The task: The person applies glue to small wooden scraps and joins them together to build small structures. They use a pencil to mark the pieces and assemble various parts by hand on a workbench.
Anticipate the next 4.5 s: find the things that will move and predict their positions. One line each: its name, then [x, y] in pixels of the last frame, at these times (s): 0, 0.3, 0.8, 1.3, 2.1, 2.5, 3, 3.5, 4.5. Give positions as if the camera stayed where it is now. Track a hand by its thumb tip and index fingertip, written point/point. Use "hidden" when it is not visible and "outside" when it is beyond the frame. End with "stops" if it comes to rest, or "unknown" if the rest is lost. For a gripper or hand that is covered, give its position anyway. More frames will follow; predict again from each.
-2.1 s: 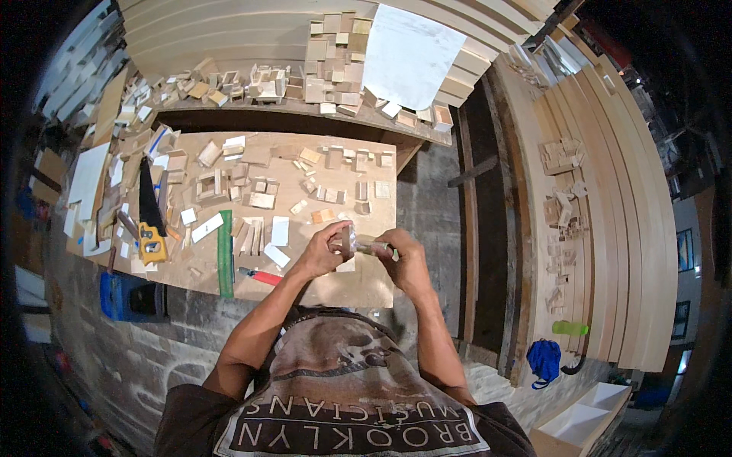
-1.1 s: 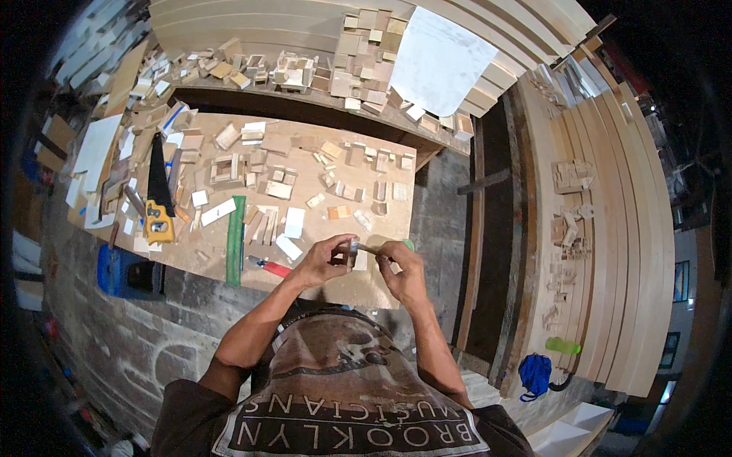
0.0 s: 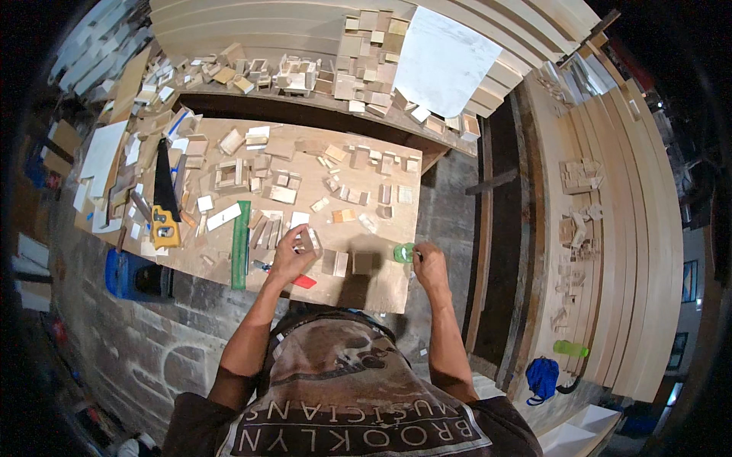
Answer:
small brown wooden panel: [310, 241] [304, 239] [319, 231] [346, 226] [340, 223] [344, 227] stops
small tan wooden frame assembly: [343, 216] [343, 216] [343, 216] [358, 218] [361, 217] [355, 222] stops
left hand: [317, 252]/[307, 224] [312, 250]/[299, 226] [322, 240]/[314, 218] [342, 238]/[345, 215] [337, 216]/[336, 220] [334, 235]/[340, 215] [336, 235]/[345, 221] [338, 237]/[347, 213] [336, 236]/[343, 211]
right hand: [416, 253]/[416, 248] [377, 230]/[376, 222] [347, 220]/[354, 218] [361, 226]/[363, 229] [363, 217]/[369, 227] [356, 223]/[360, 231] [350, 228]/[353, 228] [361, 226]/[360, 229] [347, 227]/[353, 231]

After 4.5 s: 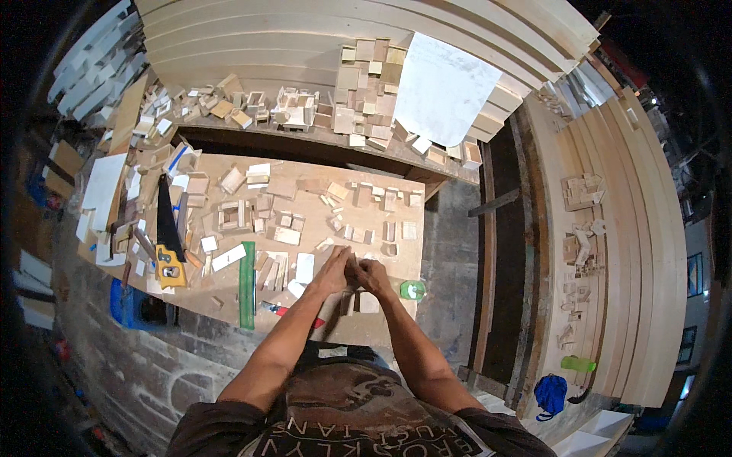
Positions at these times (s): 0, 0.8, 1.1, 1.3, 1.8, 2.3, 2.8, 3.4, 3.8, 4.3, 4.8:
left hand: [341, 273]/[347, 248] [336, 269]/[347, 247] [337, 269]/[350, 257] [337, 270]/[348, 258] [338, 273]/[344, 260] [343, 274]/[342, 259] [341, 266]/[341, 259] [338, 264]/[341, 257] [337, 269]/[342, 262] [339, 274]/[344, 252] [299, 280]/[298, 278]
right hand: [352, 264]/[358, 266] [346, 269]/[348, 261] [351, 272]/[351, 263] [350, 273]/[348, 266] [353, 272]/[352, 261] [353, 275]/[351, 262] [352, 274]/[350, 262] [350, 271]/[345, 260] [350, 273]/[345, 262] [359, 275]/[363, 254] [379, 327]/[385, 316]

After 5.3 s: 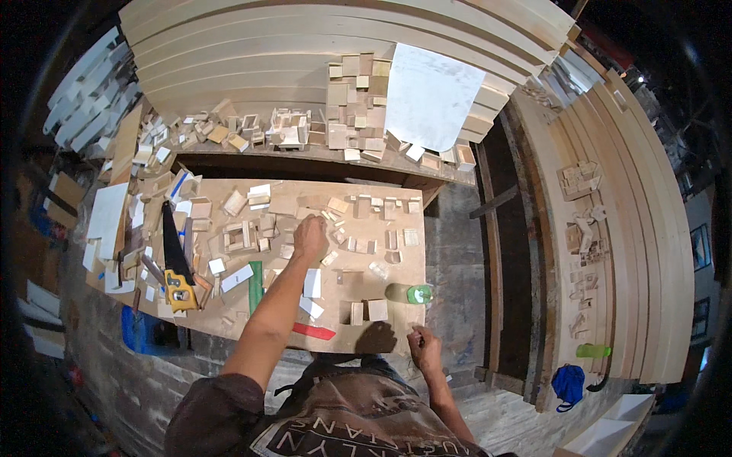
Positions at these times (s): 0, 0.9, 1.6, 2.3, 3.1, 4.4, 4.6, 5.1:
thin pale wooden strip: [328, 216] [333, 219] [355, 297] [356, 286] [358, 286] [356, 286] [356, 285] [361, 278]
left hand: [321, 227]/[322, 225] [331, 224]/[328, 216] [351, 299]/[351, 281] [337, 296]/[347, 285] [336, 297]/[347, 287] [338, 293]/[347, 281] [343, 284]/[350, 269] [345, 282]/[353, 275]
right hand: [411, 335]/[414, 327] [418, 344]/[421, 340] [361, 294]/[360, 296] [364, 280]/[369, 282] [369, 279]/[373, 280] [366, 280]/[368, 282] stops

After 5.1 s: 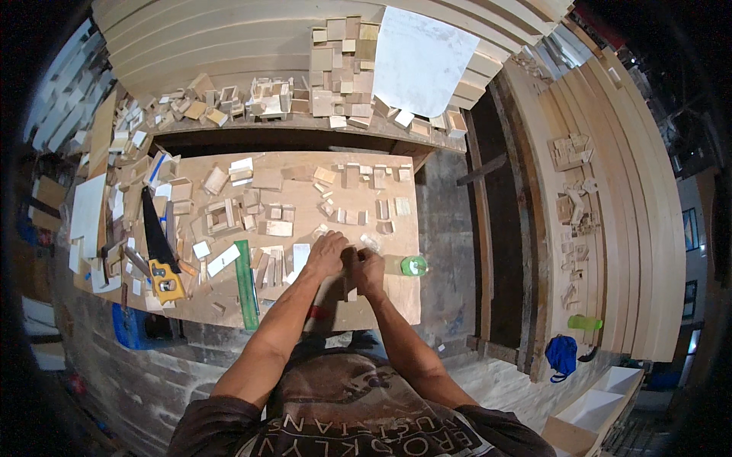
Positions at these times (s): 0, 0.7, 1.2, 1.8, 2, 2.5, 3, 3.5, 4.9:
clear glue applicator tube: [414, 266] [414, 266] [414, 266] [414, 266] [414, 266] [414, 266] [414, 266] [414, 266] [435, 264]
thin pale wooden strip: [352, 250] [350, 249] [351, 248] [349, 250] [349, 250] [350, 249] [356, 256] [365, 266] [388, 266]
left hand: [336, 256]/[344, 248] [337, 255]/[345, 245] [337, 256]/[344, 244] [336, 256]/[345, 244] [336, 257]/[345, 245] [336, 255]/[344, 246] [333, 255]/[344, 240] [358, 267]/[359, 254] [389, 271]/[389, 262]
right hand: [352, 252]/[357, 256] [352, 250]/[358, 255] [359, 260]/[358, 251] [352, 265]/[348, 255] [353, 266]/[348, 255] [352, 264]/[348, 252] [358, 263]/[363, 257] [368, 275]/[379, 265] [450, 265]/[446, 264]

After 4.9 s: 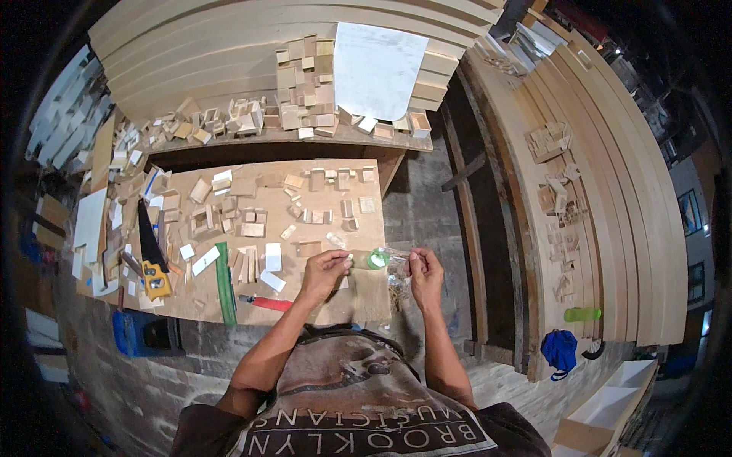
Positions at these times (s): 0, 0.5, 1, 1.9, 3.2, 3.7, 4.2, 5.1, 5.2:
clear glue applicator tube: [396, 255] [370, 258] [366, 262] [356, 260] [373, 257] [352, 257] [334, 252] [340, 256] [340, 258]
thin pale wooden strip: [349, 258] [350, 259] [345, 263] [338, 265] [330, 261] [332, 262] [326, 263] [320, 252] [319, 252]
left hand: [349, 262]/[350, 255] [349, 265]/[353, 257] [344, 269]/[347, 260] [336, 265]/[343, 259] [326, 267]/[327, 261] [324, 268]/[327, 262] [324, 268]/[327, 262] [314, 260]/[320, 255] [313, 260]/[319, 255]
right hand: [410, 255]/[407, 254] [389, 260]/[386, 253] [388, 265]/[387, 256] [382, 261]/[378, 251] [386, 269]/[383, 268] [357, 274]/[359, 270] [340, 268]/[342, 262] [349, 278]/[352, 265] [349, 279]/[351, 266]

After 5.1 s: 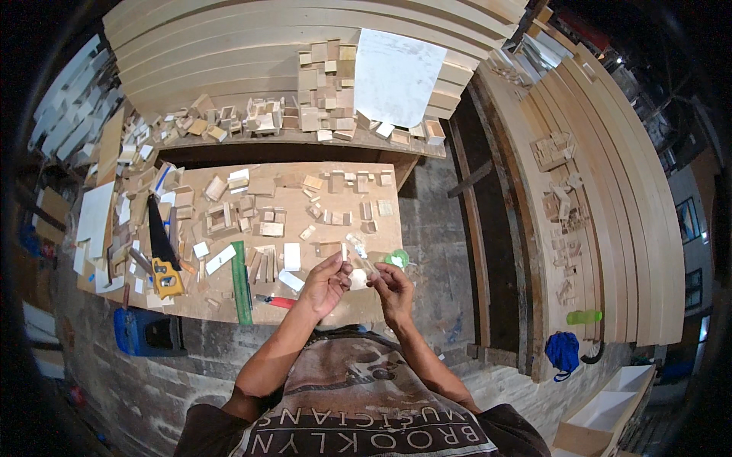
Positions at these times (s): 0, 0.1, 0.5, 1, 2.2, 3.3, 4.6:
clear glue applicator tube: [363, 257] [362, 259] [361, 266] [361, 265] [361, 258] [386, 259] [398, 261]
thin pale wooden strip: [344, 252] [344, 252] [345, 256] [344, 255] [344, 257] [343, 258] [295, 276]
left hand: [339, 260]/[344, 256] [338, 260]/[343, 255] [341, 261]/[345, 256] [340, 260]/[344, 255] [339, 261]/[345, 256] [340, 265]/[342, 260] [293, 276]/[294, 275]
right hand: [371, 278]/[374, 266] [371, 279]/[373, 266] [370, 278]/[370, 266] [381, 278]/[375, 267] [373, 271]/[373, 259] [401, 267]/[398, 266] [366, 269]/[368, 263]

